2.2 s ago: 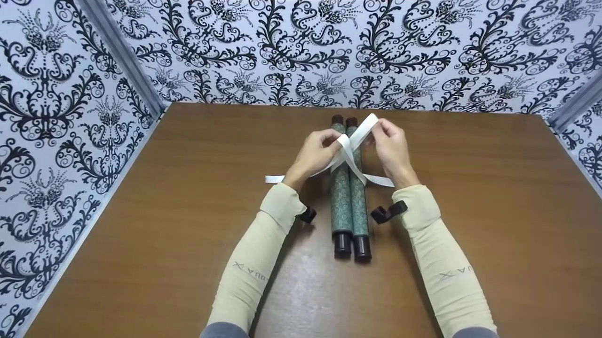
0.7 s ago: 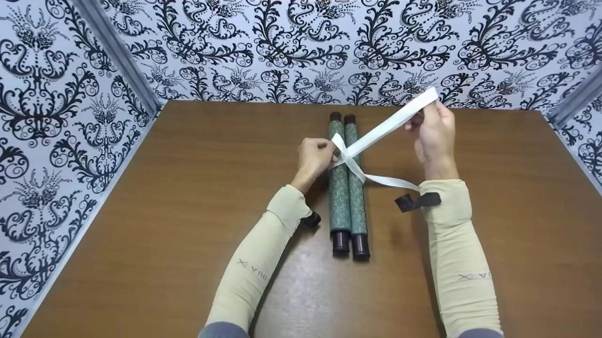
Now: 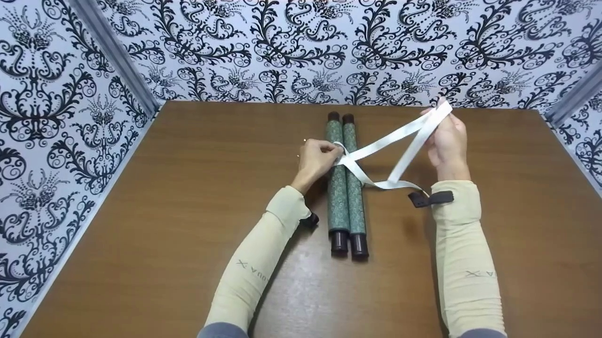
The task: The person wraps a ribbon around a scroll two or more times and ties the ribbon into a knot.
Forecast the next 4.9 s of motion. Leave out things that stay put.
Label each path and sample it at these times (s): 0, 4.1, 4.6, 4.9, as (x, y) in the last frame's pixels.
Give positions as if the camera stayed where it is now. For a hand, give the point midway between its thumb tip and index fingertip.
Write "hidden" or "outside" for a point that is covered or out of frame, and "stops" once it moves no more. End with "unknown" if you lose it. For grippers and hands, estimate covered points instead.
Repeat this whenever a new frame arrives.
left hand: (343, 153) (336, 154) (321, 158) (303, 159)

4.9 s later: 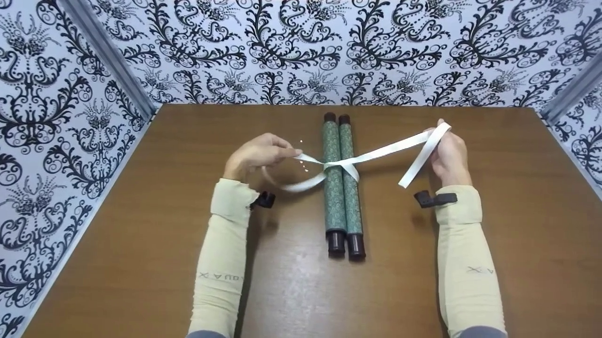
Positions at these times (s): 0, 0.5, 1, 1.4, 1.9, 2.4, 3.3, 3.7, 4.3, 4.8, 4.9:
left hand: (299, 160) (276, 167) (273, 176) (307, 168) (322, 176) (326, 175) (322, 175) (320, 174) stops
right hand: (435, 126) (441, 135) (441, 156) (431, 150) (362, 155) (360, 164) (366, 169) (370, 170) (372, 173) stops

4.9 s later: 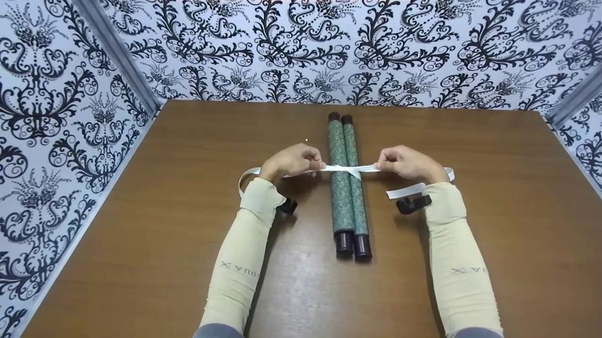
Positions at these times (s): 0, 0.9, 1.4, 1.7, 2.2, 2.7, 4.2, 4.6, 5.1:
left hand: (323, 171) (323, 177) (330, 172) (335, 170) (345, 164) (345, 164) (344, 162) (338, 164) (337, 167)

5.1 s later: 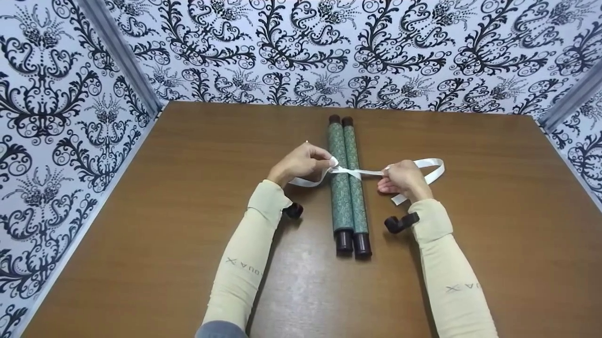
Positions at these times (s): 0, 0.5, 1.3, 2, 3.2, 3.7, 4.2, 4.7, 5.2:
left hand: (337, 167) (343, 166) (345, 164) (346, 163) (345, 160) (346, 160) (346, 159) (336, 154) (330, 152)
right hand: (385, 176) (392, 167) (397, 156) (384, 115) (353, 151) (341, 165) (341, 162) (345, 160) (346, 159)

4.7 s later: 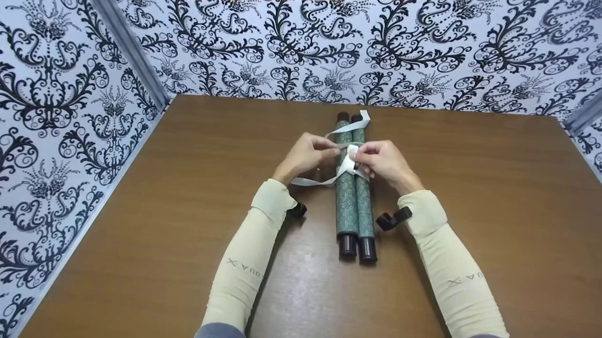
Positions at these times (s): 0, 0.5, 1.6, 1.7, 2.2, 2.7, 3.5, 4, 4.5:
white ribbon: (349, 163) (349, 162) (347, 164) (347, 164) (352, 170) (352, 172) (350, 171) (351, 178) (346, 177)
left hand: (344, 154) (338, 152) (333, 187) (337, 190) (360, 213) (378, 234) (346, 164) (357, 156) (356, 158)

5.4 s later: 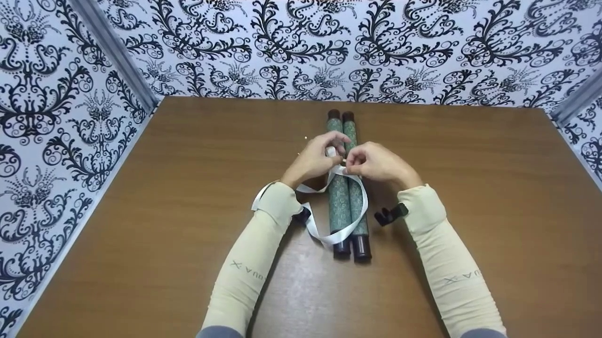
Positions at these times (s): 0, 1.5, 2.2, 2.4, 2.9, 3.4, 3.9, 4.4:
left hand: (346, 153) (345, 169) (346, 164) (347, 162) stops
right hand: (349, 175) (348, 167) (352, 162) stops

